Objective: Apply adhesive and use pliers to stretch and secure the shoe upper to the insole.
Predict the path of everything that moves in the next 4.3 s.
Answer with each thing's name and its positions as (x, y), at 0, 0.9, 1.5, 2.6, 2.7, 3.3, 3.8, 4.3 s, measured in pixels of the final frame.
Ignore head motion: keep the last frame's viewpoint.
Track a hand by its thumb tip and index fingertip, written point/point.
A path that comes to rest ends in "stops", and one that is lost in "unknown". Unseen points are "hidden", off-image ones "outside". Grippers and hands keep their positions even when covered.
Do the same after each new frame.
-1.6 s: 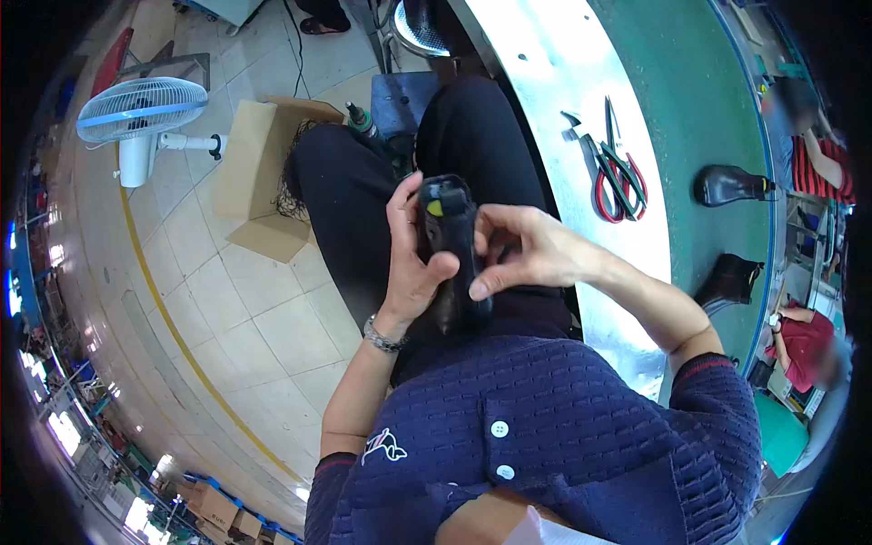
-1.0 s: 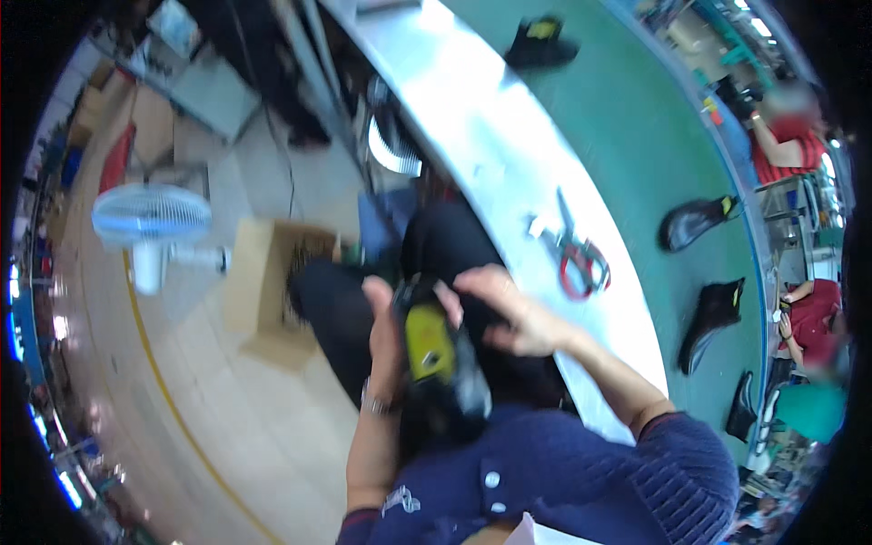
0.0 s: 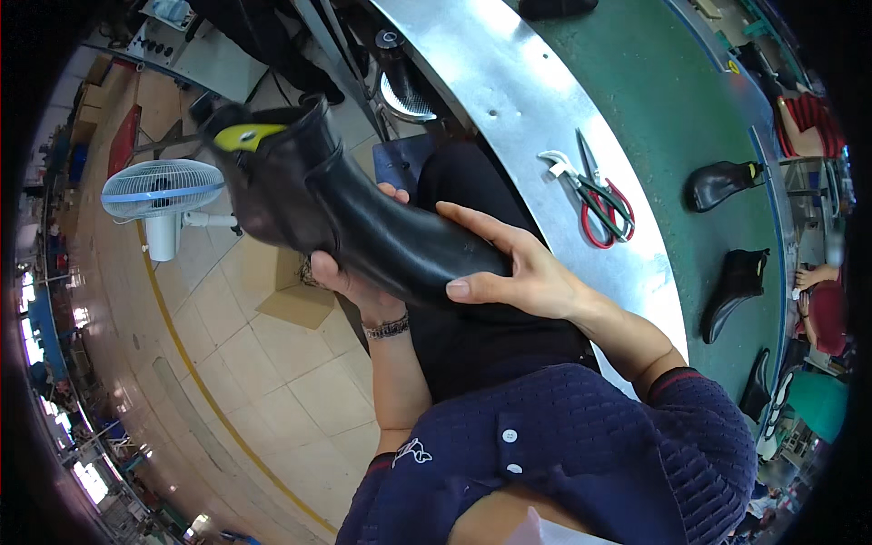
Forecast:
black leather ankle boot: (347, 211) (312, 280) (322, 264) (365, 228) (362, 223) (366, 193) (376, 228) (376, 224)
green-handled lasting pliers: (583, 188) (583, 188) (583, 188) (361, 232) (348, 238) (300, 253) (365, 287) (393, 288)
left hand: (303, 272)/(357, 175) (321, 347)/(294, 212) (335, 350)/(326, 297) (426, 305)/(411, 274) (428, 302)/(412, 276) (436, 298)/(420, 273) (424, 299)/(415, 264) (427, 303)/(419, 263)
right hand: (450, 295)/(441, 208) (435, 289)/(416, 239) (513, 217)/(506, 192) (379, 180)/(383, 243) (360, 193)/(373, 250) (311, 236)/(338, 269) (419, 298)/(359, 250) (441, 304)/(396, 255)

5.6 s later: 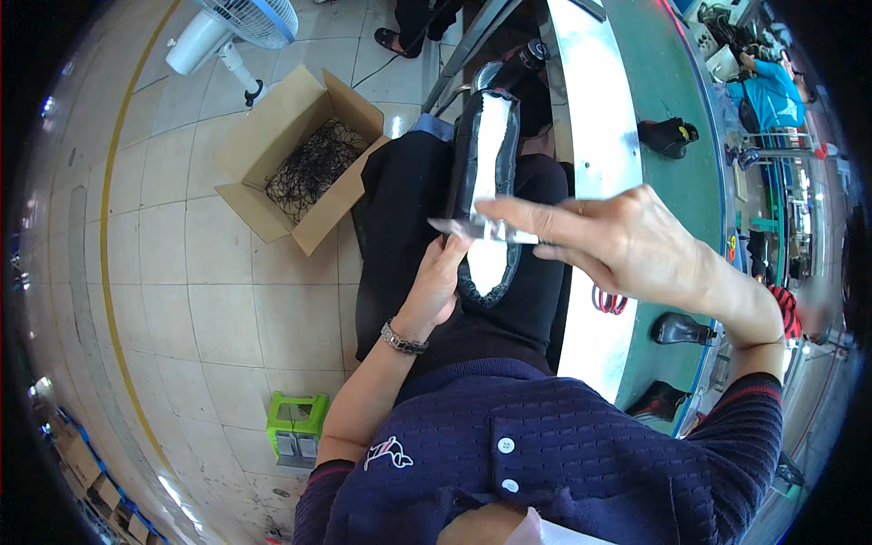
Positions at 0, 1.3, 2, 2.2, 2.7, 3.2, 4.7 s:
black leather ankle boot: (486, 191) (476, 192) (489, 199) (515, 223) (497, 249) (558, 262) (677, 308)
green-handled lasting pliers: (504, 233) (479, 265) (598, 242) (588, 251) (595, 264) stops
left hand: (462, 229)/(479, 231) (485, 291)/(481, 260) (500, 240)/(470, 177) (504, 294)/(481, 173) (487, 310)/(464, 201) (496, 272)/(570, 263) (523, 214)/(524, 192)
right hand: (544, 256)/(487, 202) (528, 264)/(457, 237) (581, 270)/(604, 231) (589, 280)/(600, 249) (542, 294)/(538, 264) (570, 206)/(544, 202) (671, 323)/(679, 293)

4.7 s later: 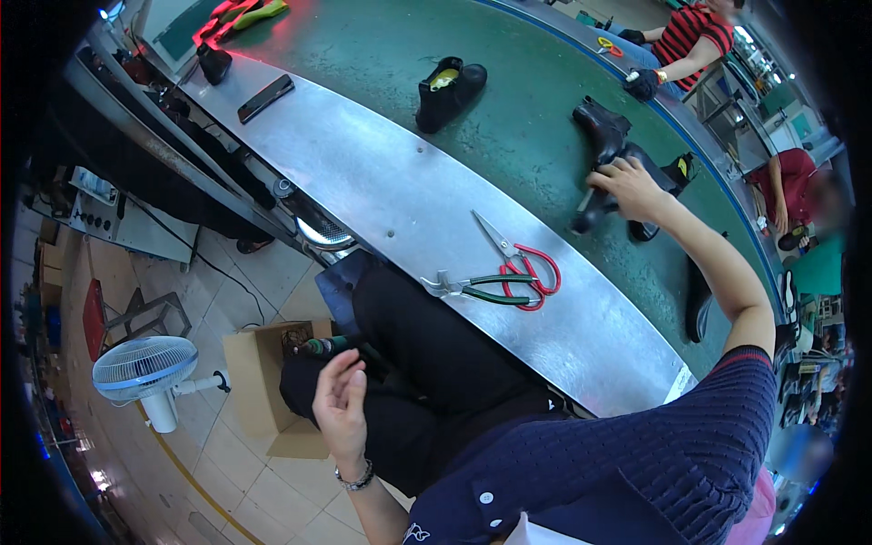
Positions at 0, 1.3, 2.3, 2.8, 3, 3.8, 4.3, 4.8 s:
black leather ankle boot: (608, 193) hidden (632, 198) stops
black leather ankle boot: (450, 94) (441, 111) (260, 410) (268, 395) (269, 391) (311, 364) (238, 420) (266, 456)
left hand: (360, 373)/(349, 353) (350, 409)/(335, 387) (327, 429)/(254, 407) (344, 427)/(240, 387) (338, 430)/(241, 373) (339, 364)/(264, 324) (317, 443)/(233, 423) (340, 478)/(279, 465)
right hand: (618, 211)/(593, 182) (450, 59)/(457, 72) (317, 452)/(243, 412) (335, 421)/(261, 376) (336, 417)/(265, 366) (356, 373)/(379, 344) (277, 419)/(242, 379) (305, 468)/(272, 461)

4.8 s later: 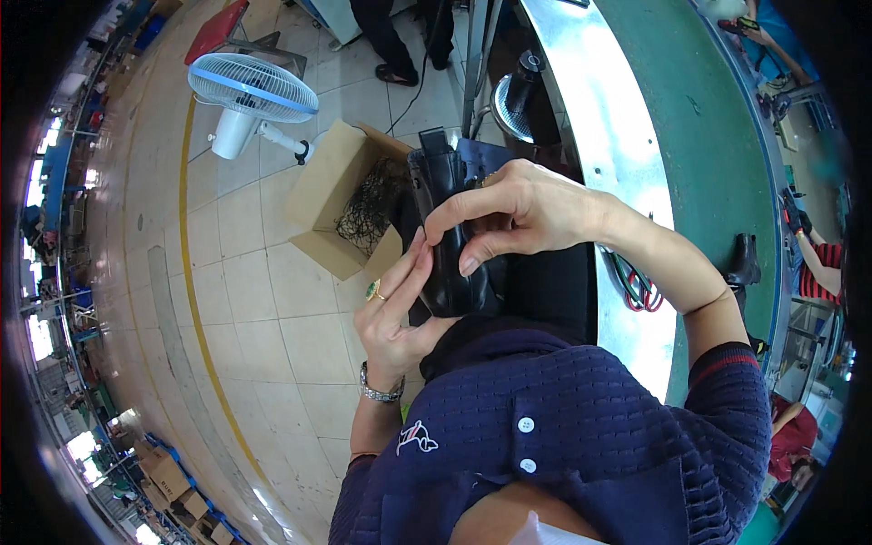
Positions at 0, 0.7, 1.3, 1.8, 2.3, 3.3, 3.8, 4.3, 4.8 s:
black leather ankle boot: (448, 232) (467, 230) (492, 224) (489, 212) (489, 212) (493, 232) (489, 230) (495, 230) (487, 232)
green-handled lasting pliers: (624, 277) (624, 277) (624, 277) (615, 247) (597, 218) (518, 195) (507, 146) (488, 141) (476, 132)
left hand: (462, 302)/(429, 250) (422, 171)/(408, 154) (494, 153)/(491, 124) (610, 459)/(636, 459) (446, 149)/(437, 125) (466, 164)/(475, 144) (465, 155)/(473, 143) (470, 156)/(474, 138) (466, 166)/(469, 141)
right hand: (472, 271)/(434, 240) (474, 310)/(494, 210) (496, 258)/(498, 221) (602, 251)/(622, 230) (598, 230)/(587, 225) (521, 216)/(512, 177) (534, 187)/(514, 127) (515, 175)/(496, 119) (508, 175)/(491, 113)

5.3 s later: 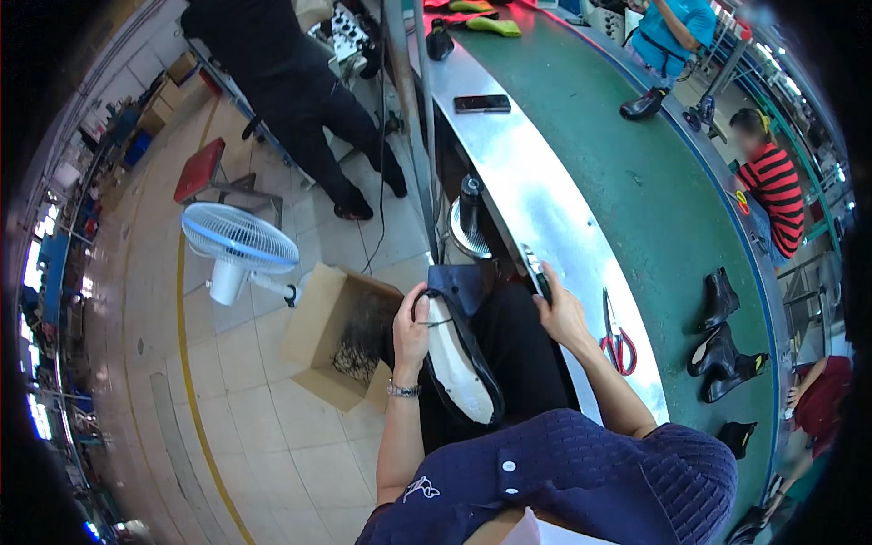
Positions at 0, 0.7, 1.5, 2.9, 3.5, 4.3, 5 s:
black leather ankle boot: (459, 360) (462, 363) (452, 354) (446, 355) (494, 318) (491, 264) (493, 259)
green-handled lasting pliers: (537, 274) (565, 284) (565, 284) (565, 284) (570, 272) (580, 311) (574, 300)
red-handled scissors: (614, 337) (610, 349) (489, 372) (608, 320) (620, 326) stops
left hand: (424, 298)/(426, 286) (435, 331)/(428, 325) (424, 326)/(423, 325) (438, 370)/(427, 388) (504, 327)/(496, 316) (496, 242)/(491, 238) (499, 226)/(491, 230)
right hand: (537, 301)/(547, 262) (604, 372)/(618, 360) (487, 368)/(492, 401) (610, 334)/(625, 319) (564, 281)/(578, 263) (577, 311)/(571, 296) (574, 293)/(568, 280)

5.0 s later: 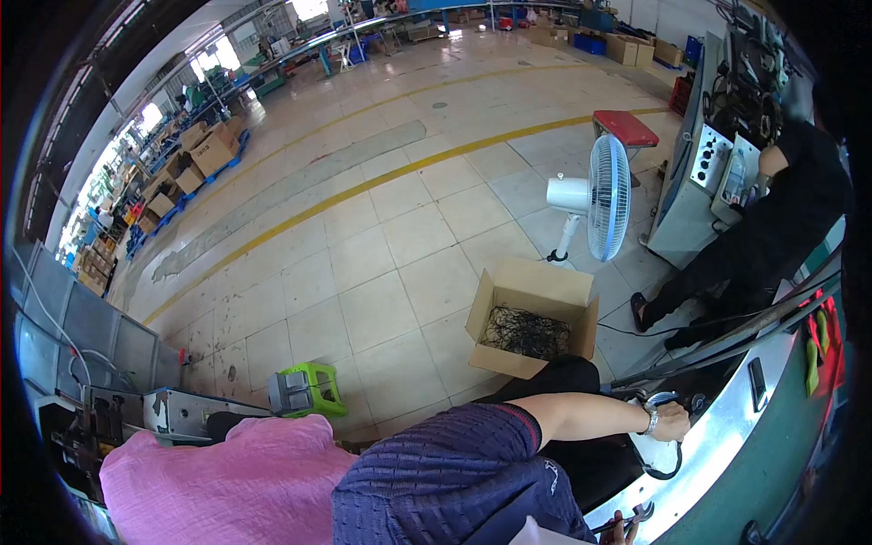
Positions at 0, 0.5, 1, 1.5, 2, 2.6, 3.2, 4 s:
black leather ankle boot: (657, 444) (658, 448) (658, 447) (656, 448) (643, 446) (641, 444) (641, 441) (630, 437)
green-handled lasting pliers: (624, 522) (624, 518) (623, 516) (623, 516) (639, 497) (654, 479) (670, 470) (661, 480)
left hand: (679, 441)/(674, 435) (680, 444)/(672, 436) (679, 444)/(671, 437) (677, 445)/(669, 439) (627, 469)/(680, 430) (629, 463)/(676, 433) (633, 464)/(672, 442) (616, 466)/(672, 430)
right hand: (620, 522)/(629, 514) (616, 520)/(629, 515) (614, 519)/(629, 512) (615, 520)/(631, 512) (638, 503)/(659, 489) (645, 499)/(665, 478) (638, 498)/(657, 480) (632, 496)/(655, 478)

